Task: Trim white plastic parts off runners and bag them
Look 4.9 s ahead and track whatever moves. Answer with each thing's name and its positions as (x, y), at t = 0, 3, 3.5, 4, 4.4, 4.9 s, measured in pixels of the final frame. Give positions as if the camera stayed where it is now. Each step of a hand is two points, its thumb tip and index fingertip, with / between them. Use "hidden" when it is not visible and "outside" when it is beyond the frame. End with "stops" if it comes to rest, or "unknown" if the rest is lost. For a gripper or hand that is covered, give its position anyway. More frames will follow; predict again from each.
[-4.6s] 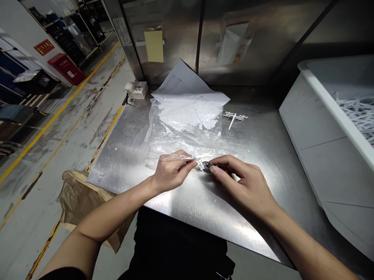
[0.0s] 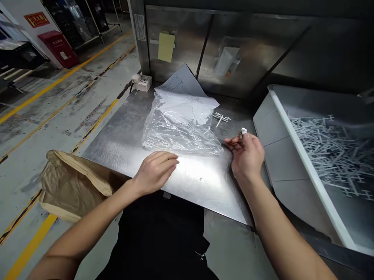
clear plastic bag of white parts: (181, 124) (184, 103) (178, 109) (179, 114) stops
metal nail clipper: (243, 134) (236, 145) stops
left hand: (175, 166)/(181, 164) (166, 59)/(164, 72) (164, 83)/(163, 88) (121, 175)/(128, 176) (151, 182)/(159, 185) unknown
right hand: (246, 129)/(242, 136) (147, 138)/(152, 152) (208, 144)/(205, 142) (163, 132)/(162, 129) (156, 134)/(155, 143) (129, 193)/(131, 206)

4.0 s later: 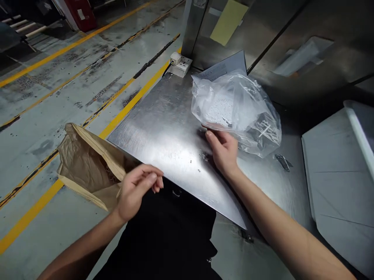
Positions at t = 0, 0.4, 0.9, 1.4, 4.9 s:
clear plastic bag of white parts: (235, 111) (235, 111) (235, 111) (235, 111) (238, 103)
left hand: (156, 173)/(162, 175) (173, 180)/(180, 184) unknown
right hand: (204, 131)/(201, 127) (199, 132)/(192, 141) (167, 197)/(167, 212) (223, 186)/(211, 200) (284, 106)/(265, 108)

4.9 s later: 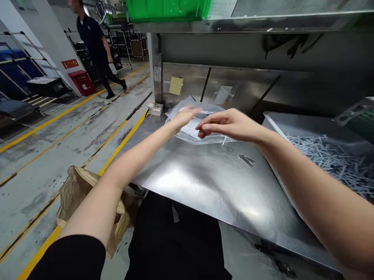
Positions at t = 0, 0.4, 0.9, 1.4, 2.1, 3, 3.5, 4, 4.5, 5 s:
clear plastic bag of white parts: (196, 127) (205, 131) (200, 132) (197, 135) (195, 137) (195, 137) (195, 137) (201, 139) (204, 138) (197, 137)
white plastic runner: (224, 138) (224, 138) (224, 138) (224, 138) (224, 138) (224, 138) (231, 138) (242, 139) (187, 150) hidden
left hand: (202, 108)/(199, 108) (210, 113)/(210, 116) (216, 127)/(216, 126) (194, 161)/(196, 149) (156, 177)/(165, 187) unknown
right hand: (200, 126)/(198, 128) (253, 110)/(252, 113) (221, 142)/(222, 141) (223, 155)/(223, 155) (159, 184)/(162, 190) (196, 162)/(192, 159) (235, 139)/(233, 133) (245, 143)/(245, 139) (186, 148)/(187, 147) (168, 151)/(166, 151)

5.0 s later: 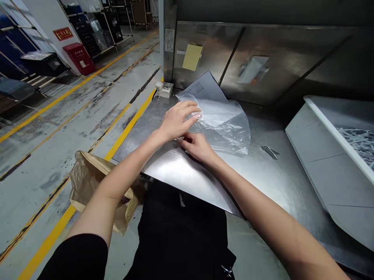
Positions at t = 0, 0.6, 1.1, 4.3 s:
left hand: (196, 116)/(200, 113) (186, 133)/(188, 120) (184, 129)/(185, 128) (177, 140)/(170, 136)
right hand: (180, 140)/(177, 139) (182, 145)/(178, 145) (190, 154)/(185, 140) (243, 159)/(249, 152)

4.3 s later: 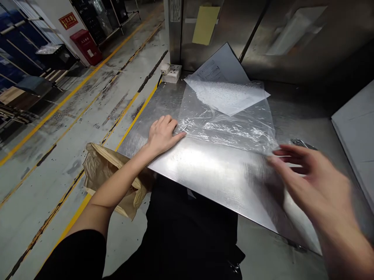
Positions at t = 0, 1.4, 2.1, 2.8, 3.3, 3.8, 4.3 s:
left hand: (184, 132)/(176, 128) (186, 127)/(173, 126) (187, 125)/(183, 120) (187, 122)/(188, 114) (216, 160)/(216, 142) (205, 164)/(210, 145) (212, 142)/(218, 127)
right hand: (265, 155)/(273, 147) (288, 144)/(296, 141) (287, 150)/(294, 140) (240, 142)/(238, 148) (242, 150)/(240, 148) (229, 148)/(235, 126) (214, 143)/(208, 135)

